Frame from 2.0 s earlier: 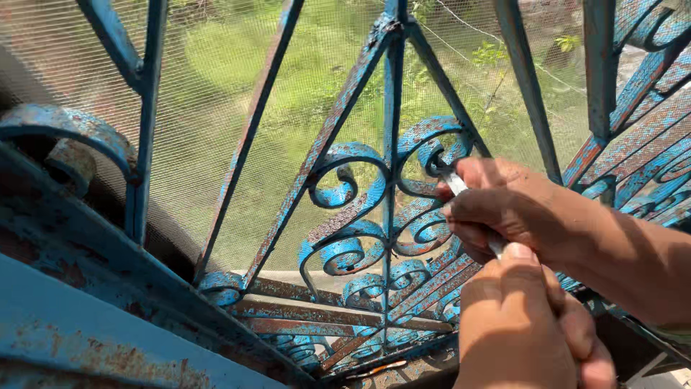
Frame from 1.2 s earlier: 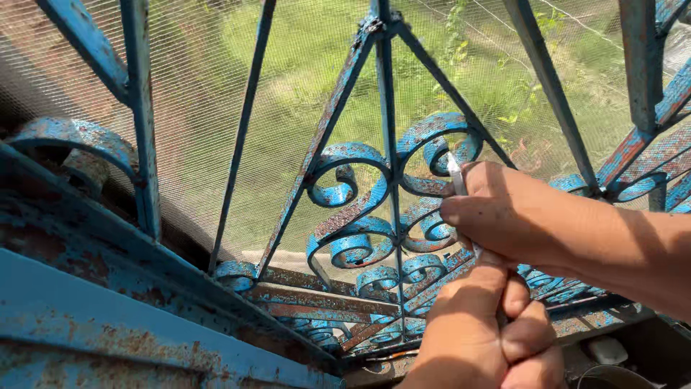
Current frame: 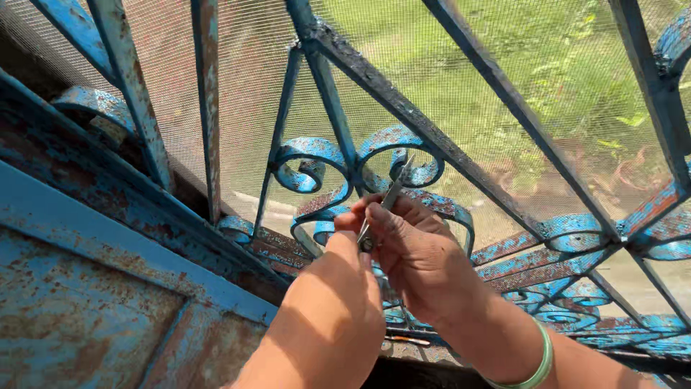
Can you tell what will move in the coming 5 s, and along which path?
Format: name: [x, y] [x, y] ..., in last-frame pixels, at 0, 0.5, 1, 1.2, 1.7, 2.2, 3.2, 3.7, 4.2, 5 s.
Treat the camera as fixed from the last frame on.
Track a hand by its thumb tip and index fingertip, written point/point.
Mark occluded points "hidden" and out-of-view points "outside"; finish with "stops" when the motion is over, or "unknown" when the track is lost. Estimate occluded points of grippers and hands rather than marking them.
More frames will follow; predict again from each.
thin metal scraping blade: [373, 221] [358, 233] [382, 245] [378, 257] [376, 238] [383, 228] [386, 239] [388, 240] [364, 232] [358, 251]
left hand: [367, 267]/[354, 239] [361, 274]/[338, 250] [388, 281]/[370, 265] [367, 299]/[339, 279] [378, 303]/[350, 273] [400, 294]/[365, 264] [378, 287]/[363, 277] [380, 256]/[385, 309] [372, 256]/[366, 279] [361, 292]/[335, 268]
right hand: [383, 208]/[364, 207] [361, 224]/[353, 225] [377, 243]/[368, 243] [394, 250]/[372, 235] [369, 233]/[361, 234] [380, 225]/[371, 243] [383, 236]/[373, 235] [376, 235]/[369, 230] [367, 223]/[345, 215] [360, 241]/[351, 252]

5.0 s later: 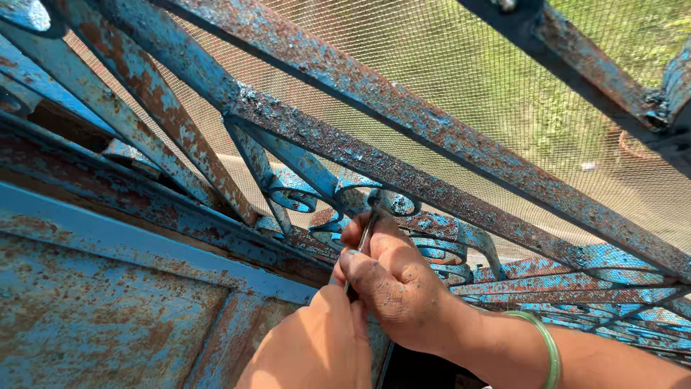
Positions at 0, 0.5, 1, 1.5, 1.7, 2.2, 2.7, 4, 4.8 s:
thin metal scraping blade: [357, 265] [351, 263] [381, 255] [438, 264] [445, 274] [453, 226] [412, 234] [501, 311] [326, 206]
left hand: [359, 305]/[342, 276] [361, 300]/[339, 245] [357, 325]/[362, 303] [415, 352]/[425, 342] outside/[420, 377] [268, 175]/[225, 145] [278, 138]/[281, 147] [266, 145]/[271, 156] [271, 145]/[274, 155]
right hand: [349, 260]/[344, 268] [356, 249]/[346, 233] [372, 256]/[374, 247] [429, 257]/[455, 202] [456, 254]/[466, 193] [468, 263]/[434, 207] [408, 220]/[400, 182] [497, 304]/[512, 258] [316, 198]/[326, 153]

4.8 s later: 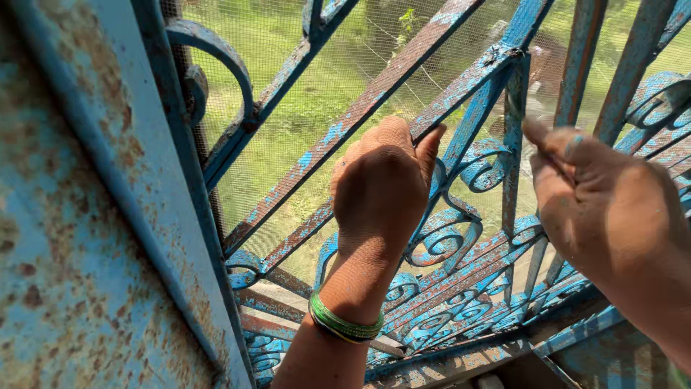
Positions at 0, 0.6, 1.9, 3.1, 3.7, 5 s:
thin metal scraping blade: [556, 164] [549, 147] [547, 146] [556, 174] [524, 201] [493, 163]
right hand: [536, 163]/[529, 132] [528, 142]/[529, 115] [520, 147]/[524, 148] [545, 196]/[530, 176] [515, 228]/[515, 210] [517, 193]/[494, 168]

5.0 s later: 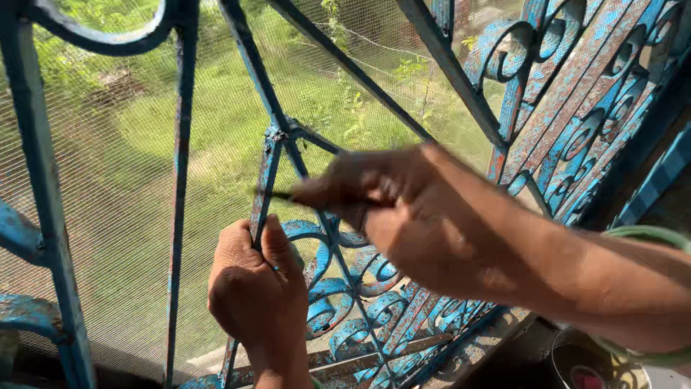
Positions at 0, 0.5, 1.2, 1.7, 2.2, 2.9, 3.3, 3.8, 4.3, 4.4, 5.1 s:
thin metal scraping blade: [351, 203] [444, 216] [514, 226] [469, 233] [464, 215] [465, 237] [473, 226] [477, 229] [480, 233] [477, 229] [486, 241]
left hand: [272, 215]/[264, 233] [263, 338]/[222, 303] [405, 338]/[411, 351] [416, 302]/[372, 314] [290, 191]/[258, 195] [261, 190]/[249, 192] [273, 195]/[250, 194] [272, 195]/[251, 194] [275, 210]/[249, 199] [276, 211]/[248, 197] [272, 213]/[242, 196]
right hand: [387, 223]/[356, 206] [536, 236]/[527, 219] [499, 229]/[496, 208] [461, 241]/[455, 209] [446, 214]/[433, 193] [467, 231]/[446, 206] [472, 232]/[452, 202] [489, 246]/[471, 212] [485, 242]/[462, 212] [481, 245]/[460, 217] [506, 247]/[483, 222]

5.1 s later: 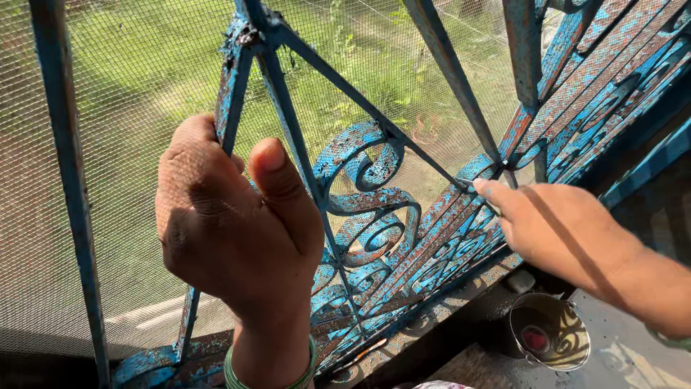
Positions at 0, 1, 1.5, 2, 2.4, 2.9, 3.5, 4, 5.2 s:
thin metal scraping blade: [497, 212] [497, 208] [505, 268] [423, 254] [382, 268] [332, 285] [373, 352] [349, 375] [338, 327]
left hand: [259, 154]/[216, 128] [274, 169]/[231, 143] [362, 225]/[286, 206] [159, 368]/[124, 338] [32, 301]/[72, 268] [81, 269]/[111, 270] [120, 251]/[131, 273] [152, 237]/[157, 265] [158, 262]/[160, 249]
right hand: [520, 221]/[496, 192] [488, 210]/[477, 192] [497, 271]/[489, 247] [424, 264]/[409, 242] [371, 326]/[340, 303] [339, 306]/[330, 279] [341, 322]/[337, 316] [311, 335]/[305, 342] [293, 252]/[310, 296]

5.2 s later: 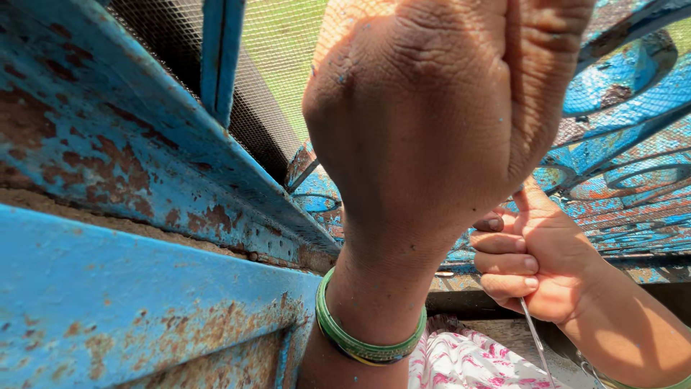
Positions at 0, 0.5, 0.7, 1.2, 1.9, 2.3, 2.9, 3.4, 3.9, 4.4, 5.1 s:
thin metal scraping blade: [516, 276] [515, 281] [513, 280] [508, 274] [510, 276] [498, 292] [494, 290] [508, 281] [495, 283] [500, 282] [505, 286]
left hand: [541, 35]/[506, 31] [523, 38]/[495, 18] [532, 34]/[502, 7] [526, 41]/[500, 1] [543, 36]/outside [550, 47]/outside [526, 30]/outside [550, 24]/outside [553, 7]/outside [563, 62]/outside [592, 80]/outside
right hand: [512, 163]/[503, 223] [526, 172]/[499, 230] [531, 173]/[501, 226] [520, 173]/[503, 226] [521, 173]/[525, 229] [525, 174]/[495, 230] [515, 165]/[491, 229] [524, 165]/[516, 224] [529, 162]/[484, 221] [521, 169]/[511, 224] [517, 173]/[512, 228]

